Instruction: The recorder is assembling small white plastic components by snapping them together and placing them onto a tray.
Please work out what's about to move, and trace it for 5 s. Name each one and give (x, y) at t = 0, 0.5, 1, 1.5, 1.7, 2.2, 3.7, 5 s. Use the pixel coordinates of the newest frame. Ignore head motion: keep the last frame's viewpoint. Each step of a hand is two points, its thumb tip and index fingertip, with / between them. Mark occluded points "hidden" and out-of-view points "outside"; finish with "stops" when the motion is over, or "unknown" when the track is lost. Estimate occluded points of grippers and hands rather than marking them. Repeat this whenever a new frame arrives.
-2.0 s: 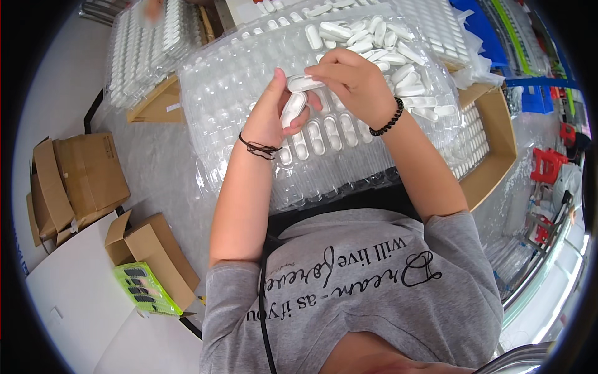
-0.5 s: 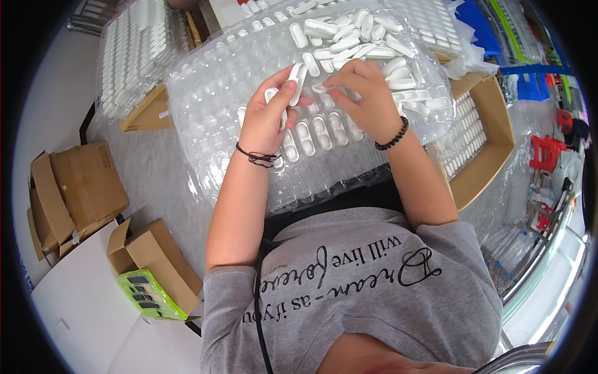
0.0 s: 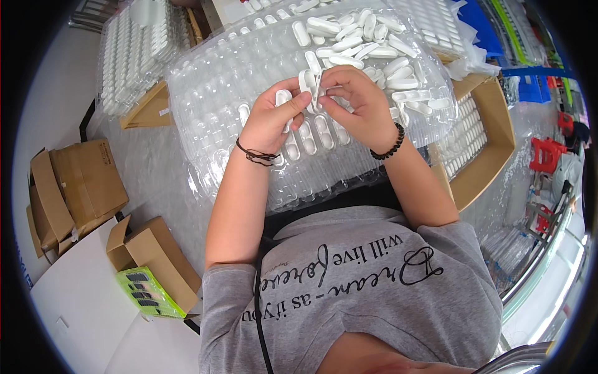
white oblong plastic cover: (317, 90) (319, 91) (313, 105) (320, 95) (317, 94) hidden hidden hidden
white oblong plastic piece: hidden hidden hidden hidden hidden hidden (367, 76) (330, 86)
left hand: (307, 95)/(313, 84) (322, 104)/(315, 81) (307, 92)/(315, 82) (316, 100)/(321, 93) (313, 100)/(316, 90) (307, 99)/(311, 88) (303, 87)/(305, 73) (316, 92)/(316, 75)
right hand: (325, 99)/(325, 89) (325, 91)/(328, 91) (320, 116)/(318, 105) (328, 105)/(326, 94) (325, 104)/(321, 92) (321, 104)/(312, 94) (353, 81)/(358, 75) (334, 95)/(333, 88)

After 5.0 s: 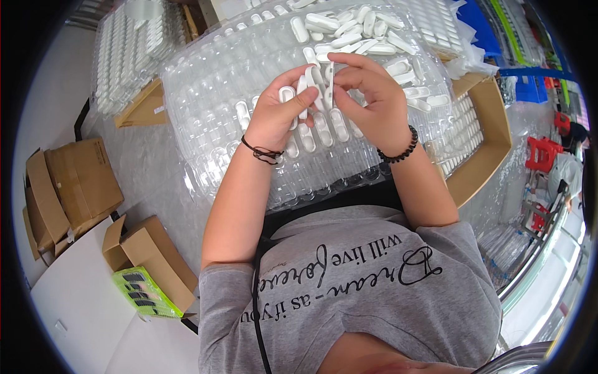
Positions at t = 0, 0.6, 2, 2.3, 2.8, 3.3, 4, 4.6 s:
white oblong plastic piece: (329, 85) (316, 94) (309, 101) (308, 113) hidden hidden hidden hidden
white oblong plastic piece: hidden hidden hidden (393, 72) (323, 94) (319, 87) hidden hidden
white oblong plastic piece: hidden hidden hidden hidden hidden (375, 72) (325, 90) (322, 88)
left hand: (314, 91)/(314, 74) (308, 91)/(302, 68) (304, 89)/(302, 61) (318, 104)/(309, 63) (315, 101)/(310, 70) (312, 87)/(303, 62) (316, 88)/(310, 65) (314, 88)/(308, 66)
right hand: (333, 94)/(333, 87) (322, 102)/(322, 96) (362, 84)/(359, 71) (393, 76)/(390, 64) (337, 93)/(333, 83) (379, 79)/(372, 71) (333, 97)/(325, 82) (329, 98)/(322, 87)

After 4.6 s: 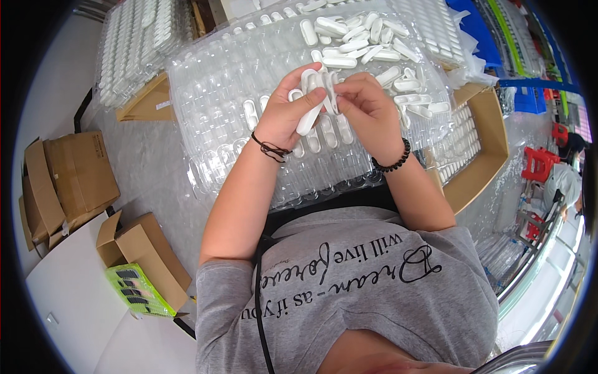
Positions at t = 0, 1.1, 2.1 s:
right hand: (337, 103)/(331, 92) (390, 84)/(383, 72) (334, 98)/(323, 86)

